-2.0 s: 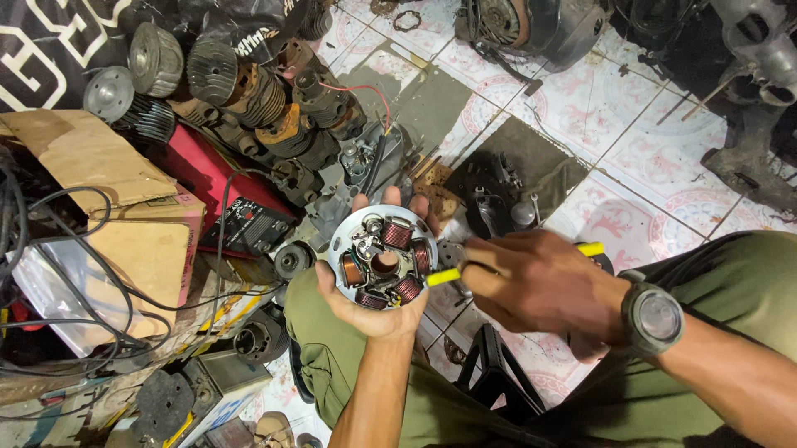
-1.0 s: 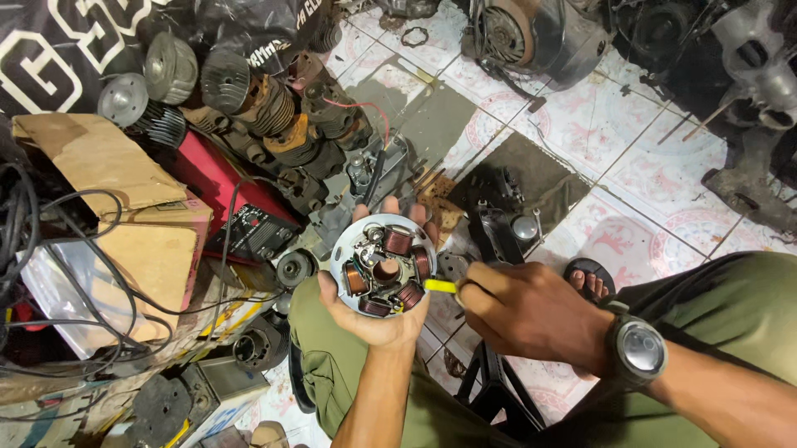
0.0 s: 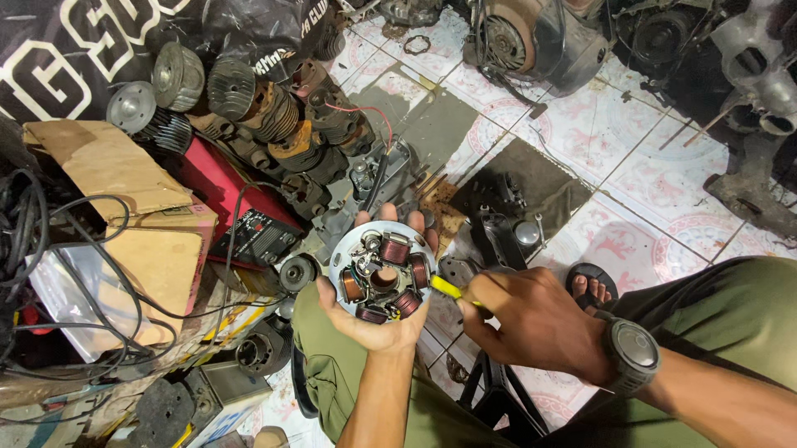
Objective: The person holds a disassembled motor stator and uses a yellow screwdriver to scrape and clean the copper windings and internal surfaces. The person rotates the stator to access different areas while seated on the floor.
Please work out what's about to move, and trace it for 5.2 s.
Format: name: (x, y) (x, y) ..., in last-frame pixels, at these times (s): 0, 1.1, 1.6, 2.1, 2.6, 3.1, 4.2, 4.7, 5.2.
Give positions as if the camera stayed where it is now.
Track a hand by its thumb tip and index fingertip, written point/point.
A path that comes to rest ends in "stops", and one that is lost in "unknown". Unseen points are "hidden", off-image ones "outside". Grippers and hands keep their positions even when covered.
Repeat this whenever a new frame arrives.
round motor stator with copper coils: (384, 273) (388, 276) (392, 276) (396, 276) (398, 279) (401, 278) (416, 276) (418, 269) (428, 274)
yellow-handled cleaning brush: (497, 319) (488, 319) (488, 327) (489, 316) (500, 309) (508, 307) (519, 276) (536, 276) (532, 262)
left hand: (322, 285)/(362, 222) (329, 287)/(367, 228) (333, 291)/(372, 228) (338, 289)/(378, 229) (338, 289)/(377, 230) (341, 286)/(383, 226) (358, 281)/(404, 224) (361, 274)/(406, 220) (364, 276)/(420, 223)
right hand: (464, 311)/(475, 311) (458, 295)/(473, 310) (458, 302)/(474, 314) (466, 291)/(479, 306) (472, 290)/(485, 309) (474, 291)/(476, 299) (486, 268)/(499, 295) (504, 269)/(513, 291) (496, 260)/(502, 280)

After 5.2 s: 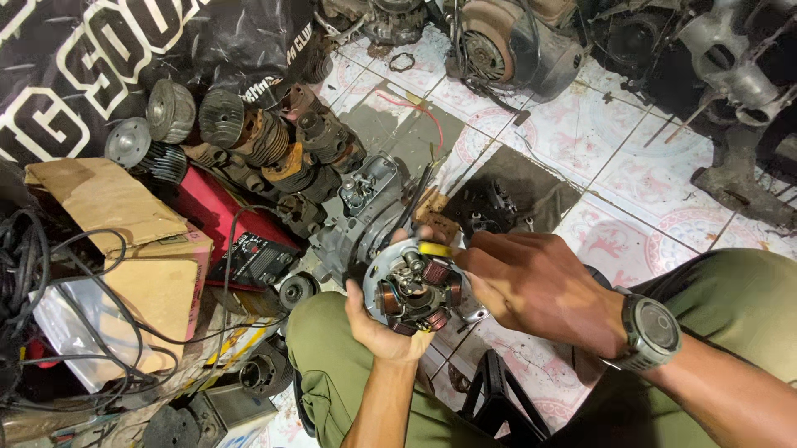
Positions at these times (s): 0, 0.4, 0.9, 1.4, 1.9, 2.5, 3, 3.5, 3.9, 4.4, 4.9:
round motor stator with copper coils: (412, 285) (418, 285) (419, 286) (432, 290) (433, 288) (437, 289) (429, 289) (414, 281) (402, 280) stops
yellow-handled cleaning brush: (502, 268) (506, 262) (525, 264) (513, 259) (520, 248) (524, 250) (507, 247) (498, 256) (508, 264) (491, 262) (514, 256)
left hand: (350, 291)/(403, 236) (359, 291)/(408, 240) (360, 287)/(409, 238) (376, 285)/(422, 242) (374, 284)/(428, 242) (385, 276)/(428, 252) (371, 284)/(415, 249) (355, 289)/(395, 235) (347, 298)/(379, 237) (343, 299)/(374, 239) (346, 294)/(381, 239)
right hand: (467, 269)/(476, 287) (474, 267)/(480, 290) (491, 271)/(499, 291) (478, 264)/(485, 290) (486, 263)/(490, 280) (480, 267)/(487, 280) (478, 257)/(473, 267) (468, 276)/(468, 282) (478, 271)/(483, 289) (464, 277)/(460, 291) (475, 277)/(477, 284)

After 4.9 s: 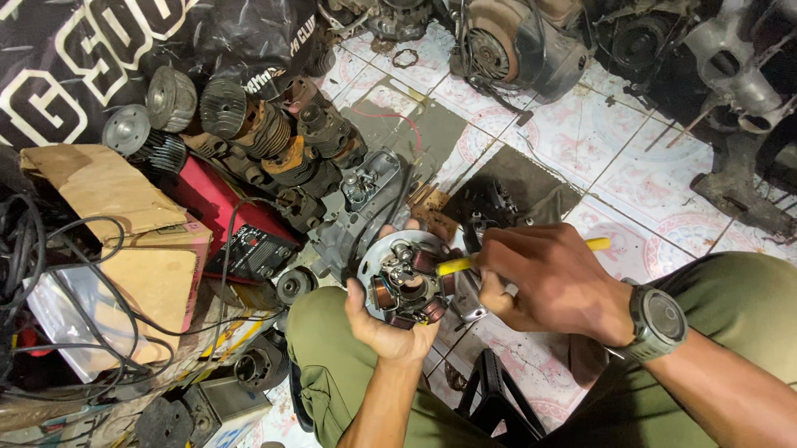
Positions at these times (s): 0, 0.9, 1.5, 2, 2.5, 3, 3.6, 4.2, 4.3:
left hand: (349, 290)/(385, 235) (349, 278)/(393, 231) (341, 284)/(385, 234) (343, 285)/(387, 233) (346, 277)/(393, 227) (342, 277)/(388, 226) (341, 274)/(383, 227) (341, 267)/(381, 224) (339, 266)/(379, 226)
right hand: (483, 275)/(484, 282) (495, 274)/(491, 281) (491, 275)/(499, 292) (490, 274)/(501, 290) (492, 275)/(505, 295) (486, 294)/(497, 301) (492, 287)/(499, 297) (485, 297)/(486, 299) (485, 287)/(487, 295)

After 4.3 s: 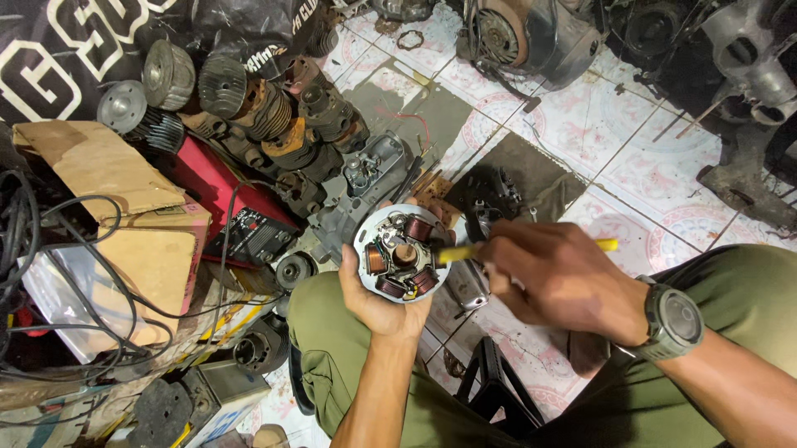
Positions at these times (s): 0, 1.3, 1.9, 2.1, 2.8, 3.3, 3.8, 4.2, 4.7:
round motor stator with copper coils: (402, 253) (401, 251) (400, 252) (402, 252) (407, 252) (414, 255) (420, 260) (421, 260) (421, 267)
yellow-handled cleaning brush: (527, 250) (521, 253) (517, 259) (514, 255) (521, 262) (522, 255) (514, 230) (515, 223) (517, 233)
left hand: (341, 250)/(382, 211) (345, 253)/(384, 211) (345, 252)/(388, 210) (346, 249)/(390, 206) (348, 249)/(390, 208) (358, 248)/(397, 215) (378, 248)/(429, 234) (381, 244)/(435, 230) (370, 245)/(434, 215)
right hand: (492, 274)/(494, 281) (482, 271)/(480, 278) (475, 278)/(481, 288) (477, 275)/(477, 283) (485, 287)/(488, 292) (491, 287)/(487, 286) (487, 273)/(479, 266) (486, 273)/(485, 271) (485, 276)/(480, 274)

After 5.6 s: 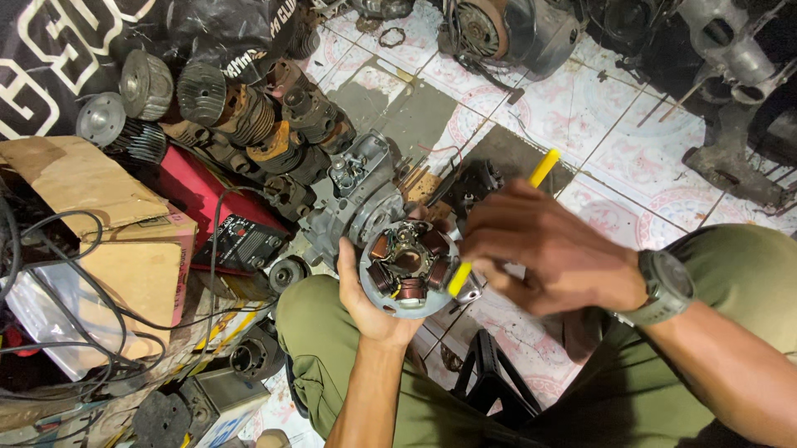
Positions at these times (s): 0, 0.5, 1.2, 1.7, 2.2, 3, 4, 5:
round motor stator with copper coils: (407, 268) (405, 270) (407, 272) (405, 270) (402, 270) (388, 263) stops
yellow-handled cleaning brush: (503, 223) (518, 207) (518, 211) (505, 223) (502, 227) (492, 230) (496, 222) (489, 238)
left hand: (344, 246)/(421, 216) (339, 248)/(417, 220) (341, 248)/(421, 221) (340, 250)/(417, 216) (348, 257)/(414, 212) (331, 251)/(401, 212) (334, 249)/(410, 209) (332, 254)/(404, 205)
right hand: (487, 270)/(482, 283) (491, 265)/(479, 258) (489, 273)/(480, 264) (480, 273)/(479, 282) (480, 272)/(474, 286) (463, 276)/(462, 268) (464, 270)/(473, 274) (455, 284)/(469, 293)

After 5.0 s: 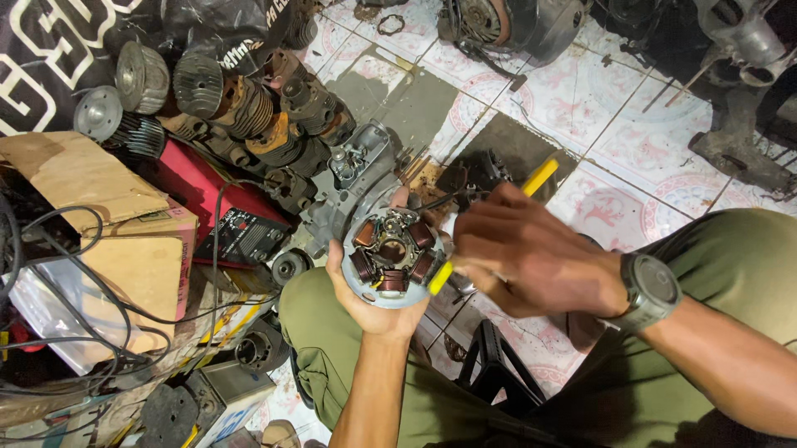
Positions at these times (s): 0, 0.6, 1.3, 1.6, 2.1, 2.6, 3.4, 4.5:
round motor stator with copper coils: (391, 256) (391, 257) (390, 259) (386, 259) (375, 247) (371, 245) (371, 251) (372, 252)
yellow-handled cleaning brush: (493, 227) (500, 219) (513, 205) (514, 227) (496, 289) (474, 307) (453, 309) (453, 321)
left hand: (333, 246)/(406, 195) (334, 246)/(409, 195) (332, 243)/(413, 194) (328, 251)/(399, 195) (318, 257)/(361, 196) (314, 256)/(353, 197) (312, 267)/(349, 207) (316, 266)/(352, 206)
right hand: (459, 274)/(473, 283) (467, 271)/(485, 279) (474, 251)/(479, 246) (476, 244)/(472, 238) (452, 268)/(458, 265) (441, 272)/(445, 274) (434, 276)/(433, 294) (432, 296)/(432, 291)

